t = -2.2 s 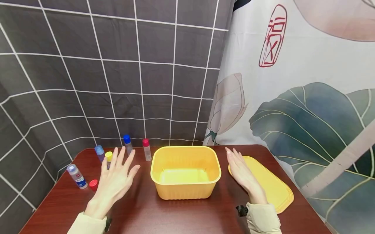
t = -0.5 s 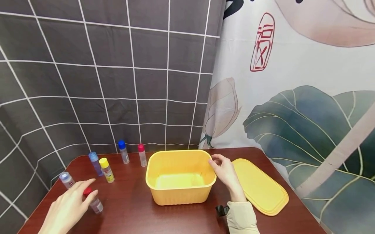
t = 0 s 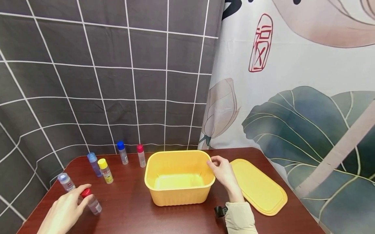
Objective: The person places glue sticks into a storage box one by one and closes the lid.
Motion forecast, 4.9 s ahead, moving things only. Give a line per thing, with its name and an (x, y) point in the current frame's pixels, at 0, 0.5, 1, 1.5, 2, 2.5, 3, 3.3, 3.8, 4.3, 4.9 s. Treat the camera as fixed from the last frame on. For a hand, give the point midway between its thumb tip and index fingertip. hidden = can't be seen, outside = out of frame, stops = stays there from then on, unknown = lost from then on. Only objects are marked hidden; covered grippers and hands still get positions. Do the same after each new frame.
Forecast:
clear glue stick with red cap: (92, 202) (94, 201) (107, 184) (130, 159) (161, 150) (181, 159) (192, 169) (198, 171) (200, 172) stops
left hand: (93, 193) (95, 192) (107, 176) (131, 153) (166, 144) (186, 153) (197, 162) (203, 165) (205, 167) stops

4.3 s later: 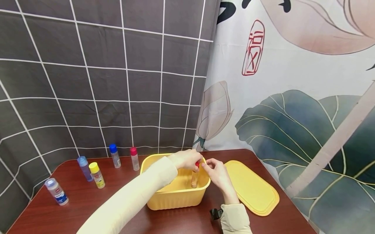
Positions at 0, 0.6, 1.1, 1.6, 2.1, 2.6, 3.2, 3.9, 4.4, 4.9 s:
left hand: (201, 170) (202, 170) (194, 160) (172, 158) (145, 161) (123, 162) (109, 160) (98, 163) (97, 166) (95, 168)

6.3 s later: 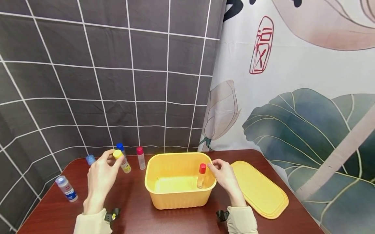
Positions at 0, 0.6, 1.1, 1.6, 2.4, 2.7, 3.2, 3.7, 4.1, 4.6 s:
glue stick with yellow cap: (122, 162) (132, 158) (145, 156) (166, 160) (179, 167) (183, 171) (190, 174) stops
left hand: (119, 154) (130, 152) (145, 150) (170, 156) (183, 162) (187, 166) (194, 169) (195, 170) (197, 169) (197, 166)

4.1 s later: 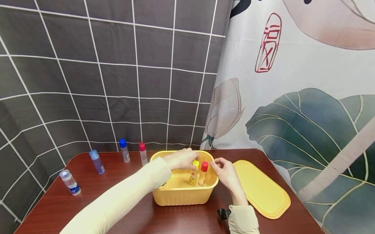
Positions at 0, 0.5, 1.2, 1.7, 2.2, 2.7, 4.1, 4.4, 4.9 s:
left hand: (199, 168) (199, 164) (178, 157) (141, 158) (106, 158) (71, 162) (69, 175) stops

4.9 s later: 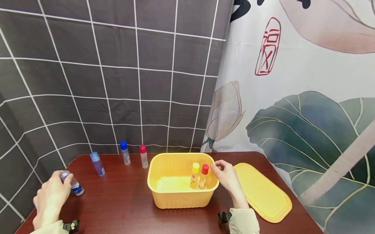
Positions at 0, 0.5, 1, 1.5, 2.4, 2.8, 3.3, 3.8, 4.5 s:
glue stick with clear cap and blue-white label: (73, 184) (76, 179) (81, 174) (92, 172) (114, 168) (125, 161) (145, 156) (165, 164) (178, 171)
left hand: (67, 175) (71, 169) (77, 166) (89, 163) (110, 161) (122, 151) (146, 147) (169, 158) (182, 167)

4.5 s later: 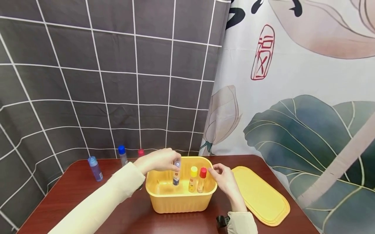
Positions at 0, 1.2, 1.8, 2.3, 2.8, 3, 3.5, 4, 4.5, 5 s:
glue stick with clear cap and blue-white label: (176, 174) (184, 178) stops
left hand: (181, 170) (187, 174) (190, 167) (174, 151) (156, 148) (153, 146) (146, 149) (143, 152) stops

